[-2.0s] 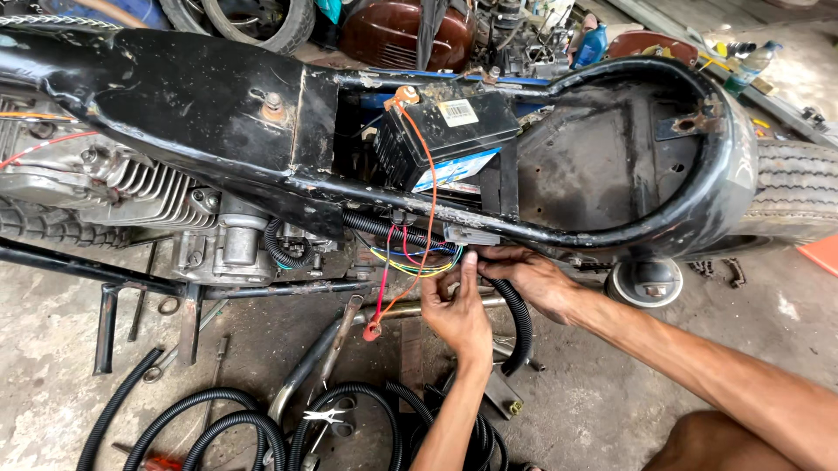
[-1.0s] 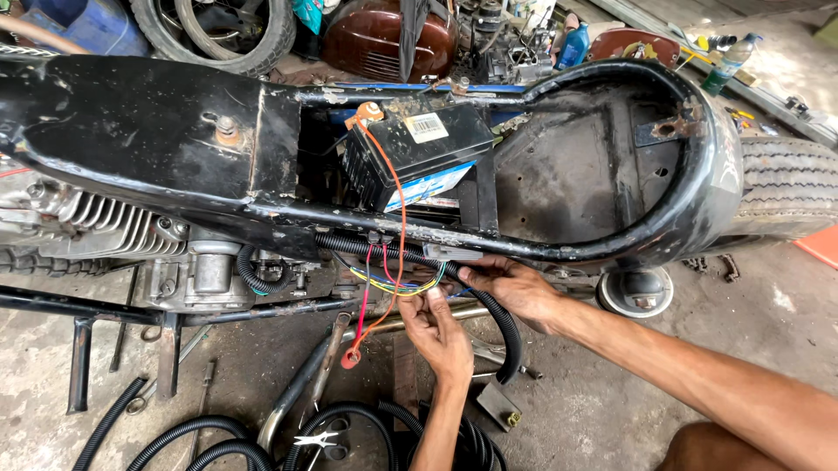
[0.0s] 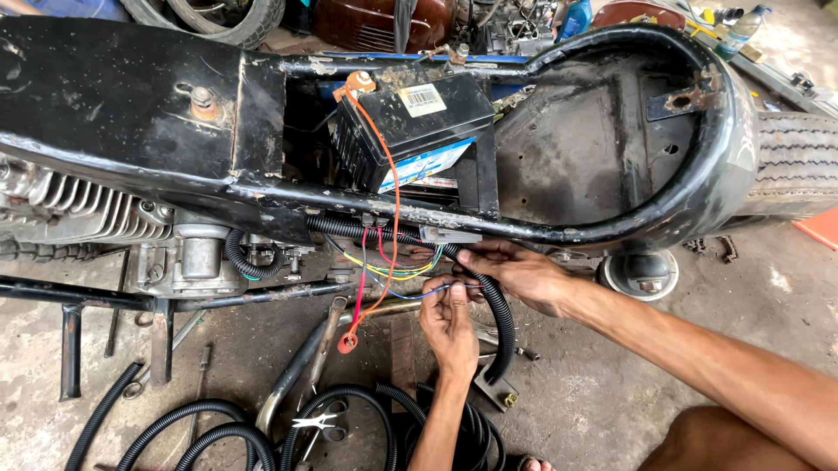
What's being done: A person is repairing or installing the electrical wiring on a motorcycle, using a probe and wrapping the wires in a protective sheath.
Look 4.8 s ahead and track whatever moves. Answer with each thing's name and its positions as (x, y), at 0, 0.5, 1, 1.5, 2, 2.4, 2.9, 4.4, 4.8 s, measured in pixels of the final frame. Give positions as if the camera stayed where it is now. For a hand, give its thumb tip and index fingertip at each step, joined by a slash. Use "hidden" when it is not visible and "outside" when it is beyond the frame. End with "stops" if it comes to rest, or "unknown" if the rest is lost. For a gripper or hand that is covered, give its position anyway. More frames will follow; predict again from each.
black corrugated wiring sheath: (487, 281) (490, 280) (471, 260) (421, 248) (420, 239) (423, 238) (405, 247) (473, 281) (464, 290)
thin blue wire: (416, 296) (420, 288) (410, 313) stops
left hand: (456, 285)/(463, 285) (461, 275)/(461, 273) (411, 272)/(409, 261) (414, 260)/(405, 245) (395, 240)/(385, 229) (398, 242)/(386, 229) (331, 233)/(340, 230) (224, 228)/(239, 224) (252, 233)/(261, 228)
right hand: (466, 251)/(470, 250) (488, 276)/(474, 262) (466, 249)/(473, 276) (411, 249)/(420, 238) (423, 245)/(430, 253) (438, 249)/(439, 247) (428, 245)/(427, 223) (360, 257)/(330, 262) (291, 253)/(292, 253)

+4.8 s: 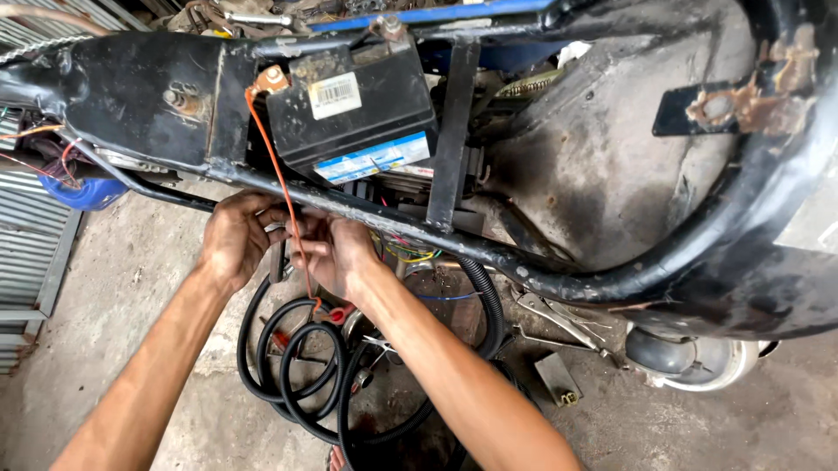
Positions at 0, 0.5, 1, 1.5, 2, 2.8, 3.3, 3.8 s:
black corrugated wiring sheath: (482, 281) (484, 278) (480, 275) (471, 282) (467, 275) (445, 263) stops
orange battery wire: (289, 205) (289, 205) (289, 205) (289, 205) (289, 205) (289, 205) (301, 190) (317, 180)
left hand: (276, 198)/(288, 193) (284, 229)/(293, 214) (227, 191)/(239, 189) (263, 164)/(243, 157) (291, 101)/(295, 33) (229, 310)/(248, 313) (279, 307)/(286, 333) (283, 297)/(288, 321)
right hand: (311, 217)/(301, 220) (297, 197)/(298, 208) (302, 210)/(318, 211) (312, 233)/(335, 229) (306, 224)/(322, 224) (337, 301)/(300, 305) (261, 286)/(261, 278) (277, 279)/(274, 276)

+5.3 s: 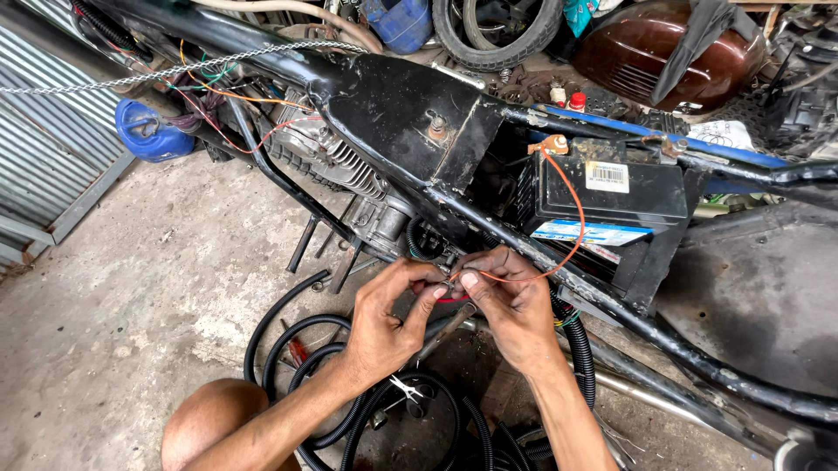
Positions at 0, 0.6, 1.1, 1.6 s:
red wire with terminal cap: (452, 300) (419, 284) stops

